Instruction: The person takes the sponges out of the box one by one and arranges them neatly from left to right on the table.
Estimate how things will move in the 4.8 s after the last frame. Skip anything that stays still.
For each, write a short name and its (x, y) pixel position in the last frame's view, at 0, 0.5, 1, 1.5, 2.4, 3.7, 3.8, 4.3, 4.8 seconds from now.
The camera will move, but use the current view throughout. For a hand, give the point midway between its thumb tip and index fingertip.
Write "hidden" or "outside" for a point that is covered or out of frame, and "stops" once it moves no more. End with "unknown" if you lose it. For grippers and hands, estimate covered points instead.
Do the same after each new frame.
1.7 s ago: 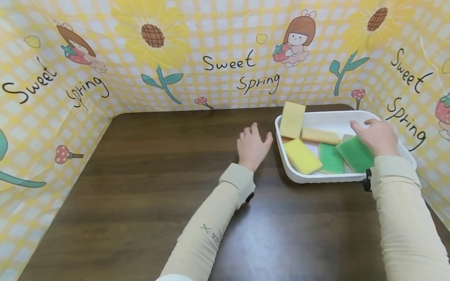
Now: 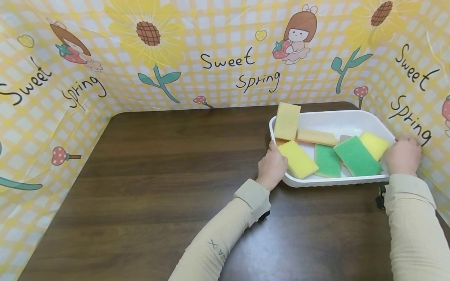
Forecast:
white plastic tray: (339, 148) (331, 150) (324, 152) (317, 153) (306, 155) (280, 164) (278, 164) (269, 164) (261, 162)
left hand: (267, 148) (261, 151) (252, 152) (245, 146) (229, 148) (206, 156) (205, 157) (200, 157) (192, 156)
right hand: (386, 144) (379, 144) (369, 147) unknown

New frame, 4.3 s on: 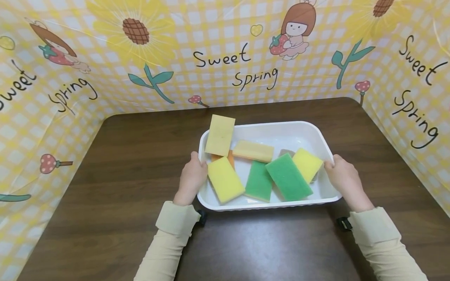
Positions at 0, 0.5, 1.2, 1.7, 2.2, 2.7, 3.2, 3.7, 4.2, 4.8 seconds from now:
white plastic tray: (268, 165) (259, 164) (252, 163) stops
green-topped sponge: (288, 177) (288, 177) (288, 177) (288, 177) (288, 177) (288, 177) (264, 175) (265, 175) (262, 175) (264, 172)
left hand: (196, 160) (187, 159) (181, 158) stops
right hand: (320, 163) (311, 161) (304, 160) (305, 160) (308, 151) (275, 168) (273, 176) (273, 177) (271, 178) (276, 175)

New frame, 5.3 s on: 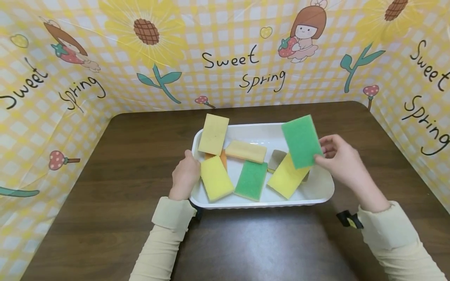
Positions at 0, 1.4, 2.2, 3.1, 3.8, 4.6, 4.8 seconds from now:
green-topped sponge: (302, 141) (320, 122) (318, 126) stops
right hand: (308, 149) (322, 131) (321, 134) (322, 138) (323, 138) (329, 132) (328, 130)

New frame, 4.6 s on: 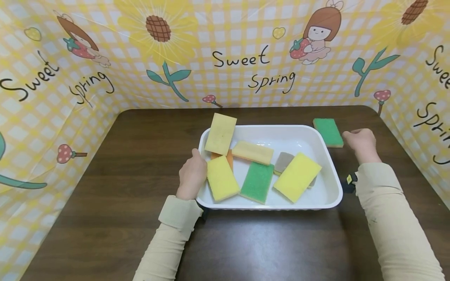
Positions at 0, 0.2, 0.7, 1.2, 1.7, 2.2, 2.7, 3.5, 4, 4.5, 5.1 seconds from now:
bright yellow sponge: (297, 177) (297, 177) (297, 177) (297, 177) (296, 177) (293, 178) (290, 179) (288, 182) (289, 182) (289, 183) (289, 176)
right hand: (339, 136) (338, 134) (319, 143) (303, 160) (298, 168) (293, 169) (290, 170) (289, 180) (289, 180) (287, 190) (290, 180)

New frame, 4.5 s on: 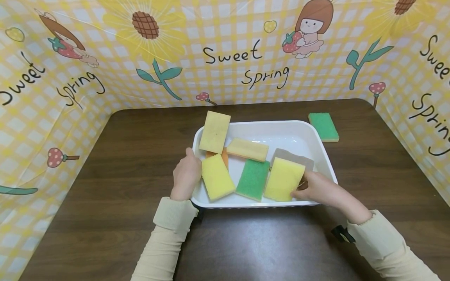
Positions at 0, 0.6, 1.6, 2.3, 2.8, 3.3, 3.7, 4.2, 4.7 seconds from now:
bright yellow sponge: (285, 180) (285, 173) (307, 145) (338, 121) (349, 111) (354, 115) (353, 119) (353, 123) (352, 125)
right hand: (282, 187) (285, 177) (307, 153) (333, 138) (351, 126) (354, 125) (356, 127) (356, 130) (354, 132)

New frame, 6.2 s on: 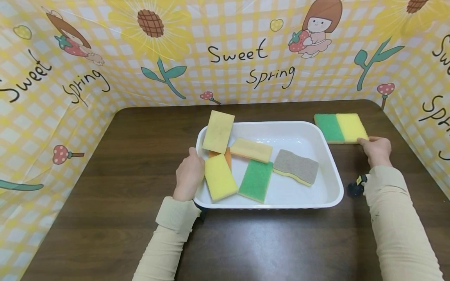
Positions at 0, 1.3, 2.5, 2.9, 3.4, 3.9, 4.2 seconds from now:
right hand: (353, 139) (356, 123) (296, 157) (294, 163) (295, 164) stops

